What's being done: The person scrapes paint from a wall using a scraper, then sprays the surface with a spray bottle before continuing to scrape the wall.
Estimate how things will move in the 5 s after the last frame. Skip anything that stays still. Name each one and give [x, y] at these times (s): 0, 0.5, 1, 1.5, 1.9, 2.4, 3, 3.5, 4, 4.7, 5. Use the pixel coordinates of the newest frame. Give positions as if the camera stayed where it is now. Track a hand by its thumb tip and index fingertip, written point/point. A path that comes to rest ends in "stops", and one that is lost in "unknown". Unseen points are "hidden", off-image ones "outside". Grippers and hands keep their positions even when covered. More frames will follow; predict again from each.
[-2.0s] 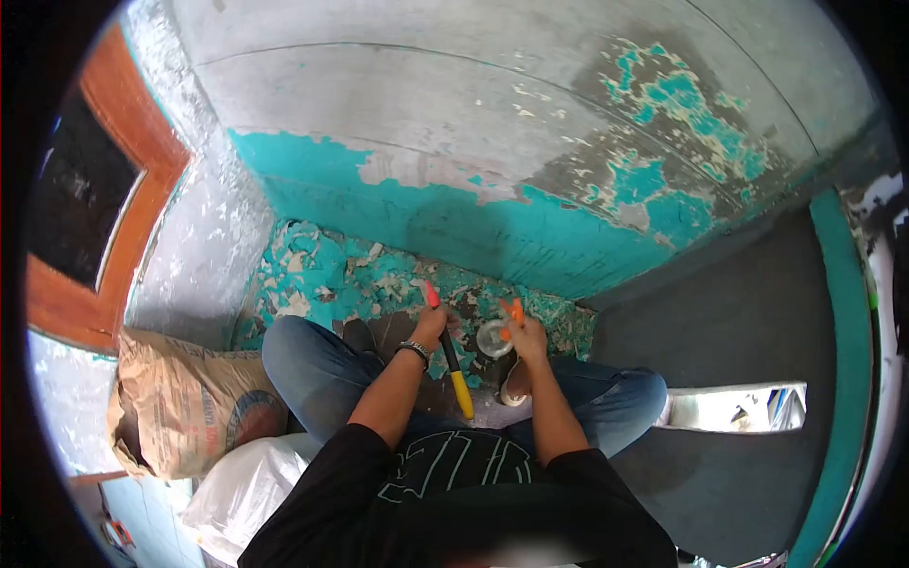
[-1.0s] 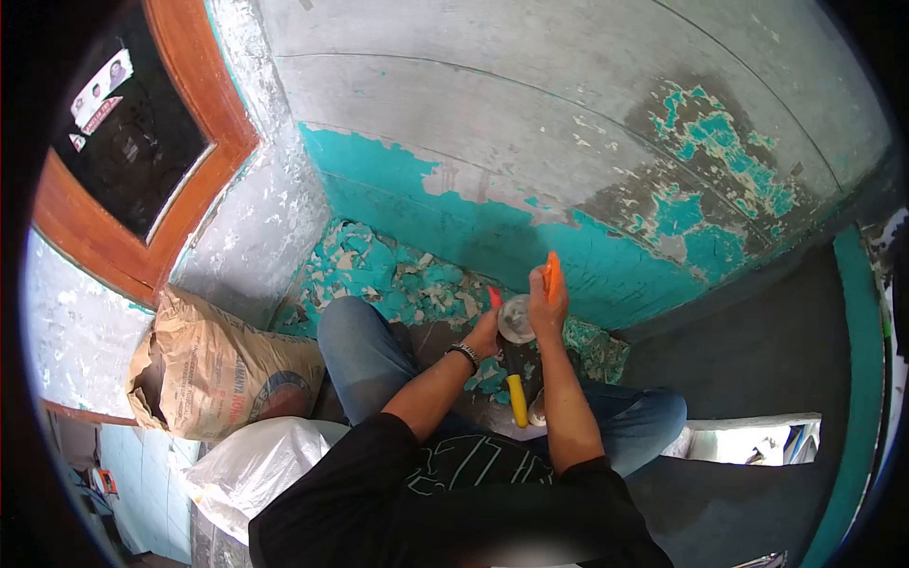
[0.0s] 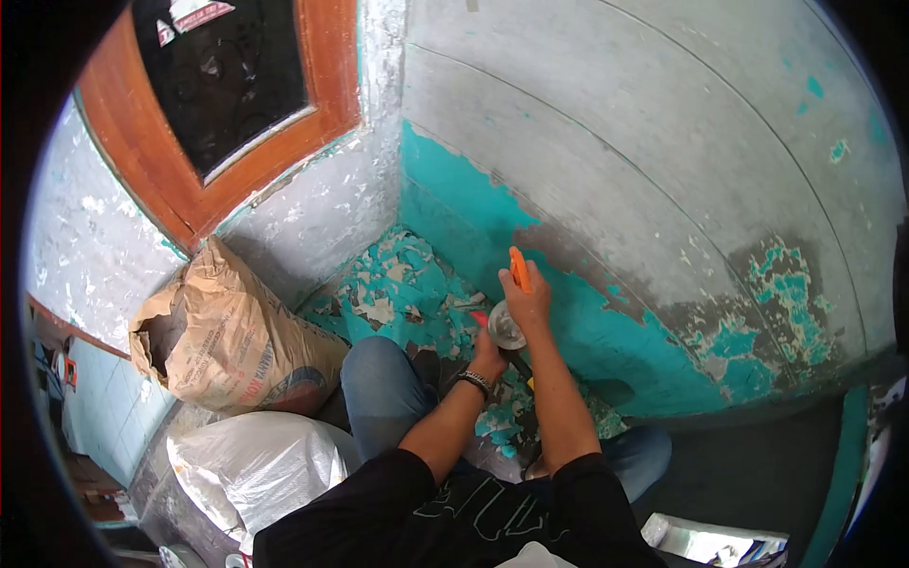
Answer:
paint scraper with red, black and yellow handle: [514, 358] [503, 326] [495, 315] [501, 325] [525, 360] [529, 401] [545, 392] [536, 368] [557, 324] [559, 312] [565, 318]
clear spray bottle with orange trigger: [508, 315] [479, 279] [468, 269] [476, 286] [528, 315] [545, 354] [619, 423] [569, 415] [575, 414] [616, 409] [648, 414]
left hand: [493, 314]/[507, 309] [468, 287]/[483, 278] [457, 279]/[472, 269] [471, 293]/[485, 285] [509, 315]/[523, 315] [528, 349]/[541, 353] [553, 351]/[549, 350] [558, 327]/[552, 326] [568, 332]/[562, 316] [573, 322]/[565, 305] [576, 326]/[572, 306]
right hand: [500, 270]/[513, 271] [459, 238]/[472, 240] [445, 229]/[461, 232] [447, 251]/[463, 246] [526, 275]/[538, 263] [545, 313]/[556, 301] [654, 400]/[665, 395] [580, 389]/[590, 382] [584, 396]/[599, 389] [640, 388]/[645, 386] [683, 400]/[683, 399]

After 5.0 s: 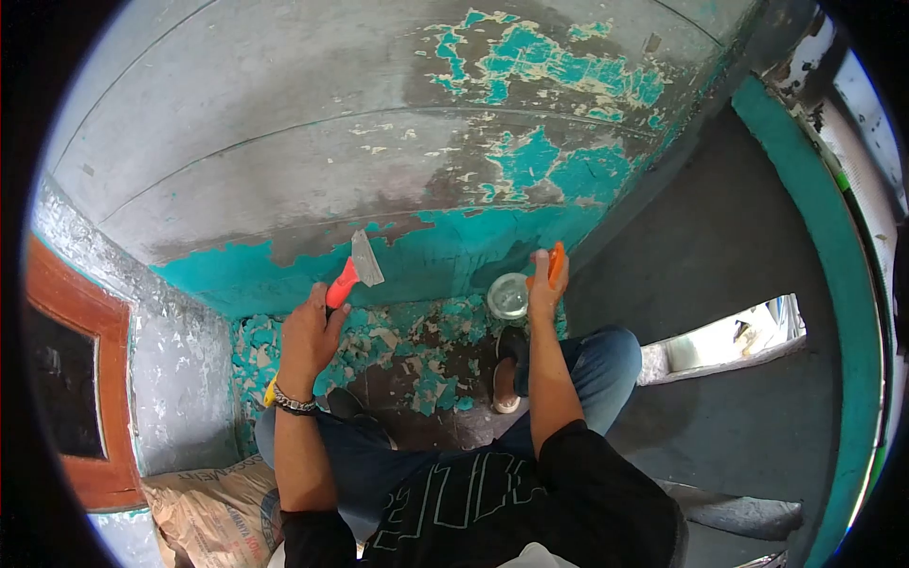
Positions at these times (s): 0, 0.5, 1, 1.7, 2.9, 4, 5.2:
paint scraper with red, black and yellow handle: [328, 310] [321, 307] [310, 308] [315, 312] [345, 307] [352, 295] [348, 312]
clear spray bottle with orange trigger: [518, 291] [462, 336] [428, 335] [480, 327] [464, 380] [460, 383] hidden
left hand: [343, 306]/[326, 293] [336, 302]/[319, 296] [327, 301]/[310, 295] [332, 308]/[315, 300] [361, 304]/[349, 288] [344, 327]/[326, 324] [341, 345]/[324, 335]
right hand: [540, 250]/[544, 246] [454, 297]/[461, 290] [417, 319]/[425, 298] [485, 288]/[495, 280] [456, 375]/[461, 357] [380, 240]/[375, 244] [380, 262]/[360, 273]

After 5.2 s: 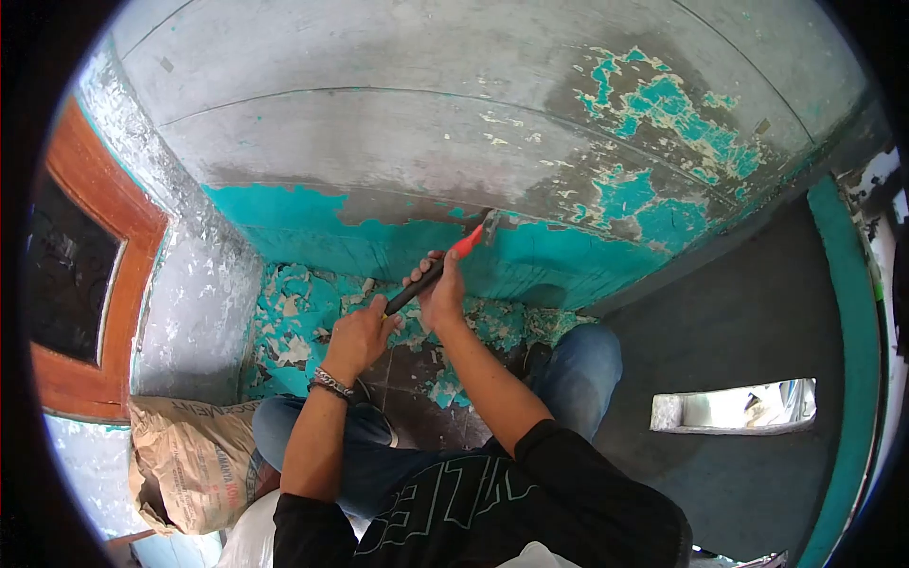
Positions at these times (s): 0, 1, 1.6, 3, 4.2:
paint scraper with red, black and yellow handle: [412, 290] [434, 283] [465, 281] [431, 286] [465, 285]
left hand: [396, 320]/[381, 305] [416, 309]/[401, 297] [446, 303]/[430, 293] [411, 313]/[398, 301] [442, 310]/[425, 301]
right hand: [458, 249]/[434, 254] [484, 246]/[457, 251] [516, 248]/[488, 251] [473, 251]/[447, 259] [514, 251]/[488, 255]

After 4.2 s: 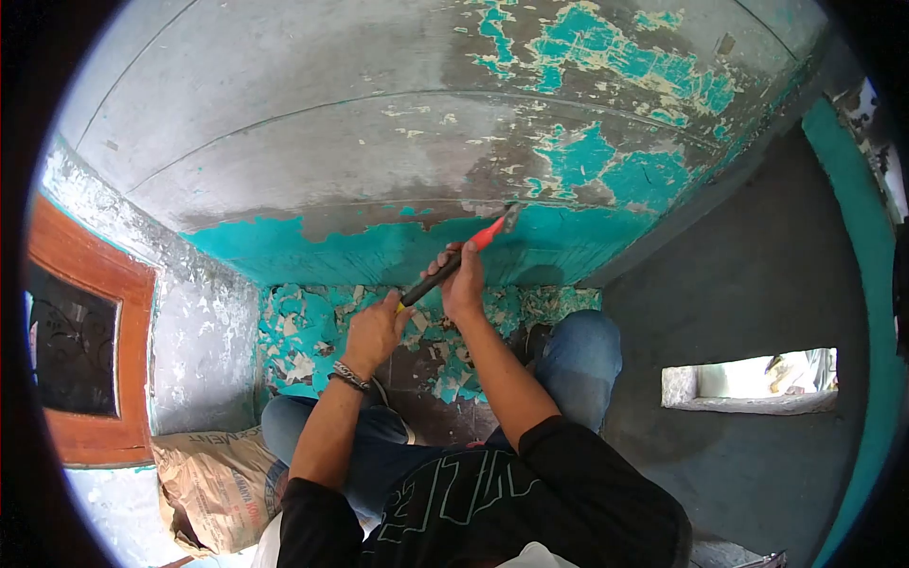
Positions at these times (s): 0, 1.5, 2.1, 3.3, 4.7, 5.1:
paint scraper with red, black and yellow handle: [428, 284] [463, 281] [434, 292] [520, 299] [466, 302] [473, 300]
left hand: [409, 313]/[392, 307] [445, 308]/[428, 299] [424, 320]/[408, 310] [488, 323]/[481, 303] [440, 335]/[427, 328] [446, 338]/[433, 323]
right hand: [472, 241]/[448, 249] [514, 236]/[487, 244] [485, 244]/[460, 252] [595, 261]/[572, 257] [521, 245]/[497, 254] [524, 245]/[500, 255]

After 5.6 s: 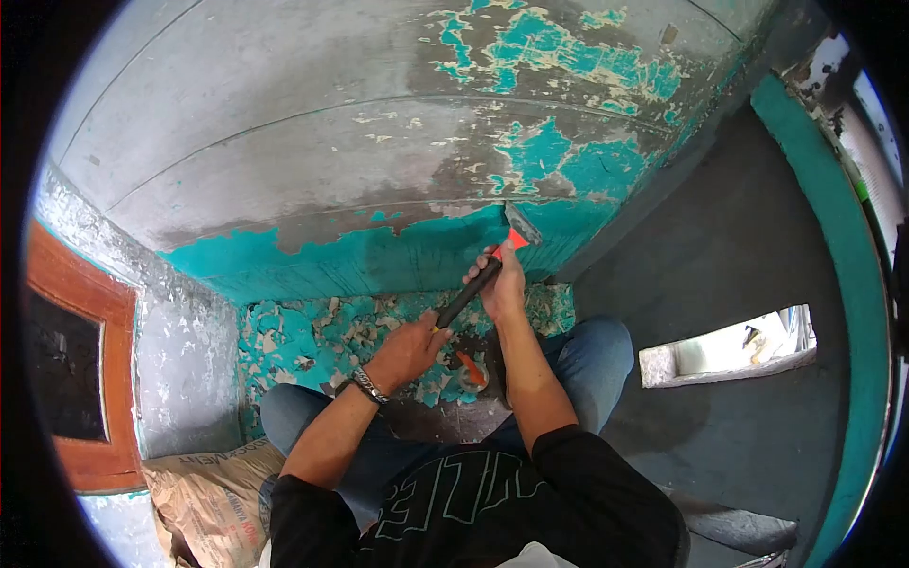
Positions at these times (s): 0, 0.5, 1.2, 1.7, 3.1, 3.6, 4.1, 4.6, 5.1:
paint scraper with red, black and yellow handle: [466, 295] [454, 303] [444, 306] [447, 305] [510, 292] [490, 300] [497, 294] [552, 296] [513, 303]
left hand: [446, 332]/[430, 322] [436, 343]/[424, 332] [429, 352]/[416, 344] [429, 347]/[420, 342] [492, 323]/[479, 311] [476, 344]/[461, 340] [487, 337]/[471, 336] [533, 321]/[522, 322] [498, 344]/[491, 330]
right hand: [511, 240]/[488, 249] [490, 241]/[475, 254] [472, 240]/[457, 255] [476, 239]/[462, 255] [554, 239]/[536, 249] [518, 243]/[505, 257] [519, 233]/[507, 249] [594, 243]/[575, 253] [529, 238]/[518, 250]

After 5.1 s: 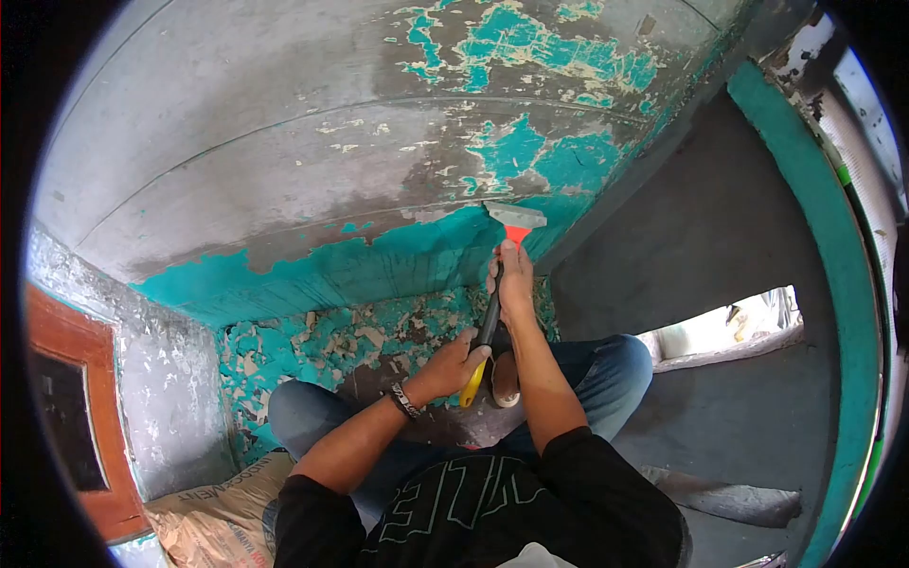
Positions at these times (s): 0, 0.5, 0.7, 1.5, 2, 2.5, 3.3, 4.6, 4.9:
paint scraper with red, black and yellow handle: [494, 305] [566, 294] [528, 305] [516, 296] [532, 300] [557, 303] [537, 283] [516, 291] [606, 289]
left hand: [483, 348]/[474, 334] [484, 344]/[471, 324] [496, 348]/[480, 325] [497, 360]/[482, 335] [500, 360]/[492, 332] [499, 362]/[492, 333] [506, 345]/[501, 320] [506, 366]/[499, 329] [493, 395]/[483, 349]
right hand: [506, 239]/[496, 252] [592, 233]/[580, 242] [554, 240]/[539, 251] [544, 234]/[528, 245] [554, 232]/[540, 244] [588, 238]/[575, 248] [572, 254]/[583, 245] [511, 246]/[531, 224] [570, 238]/[566, 230]

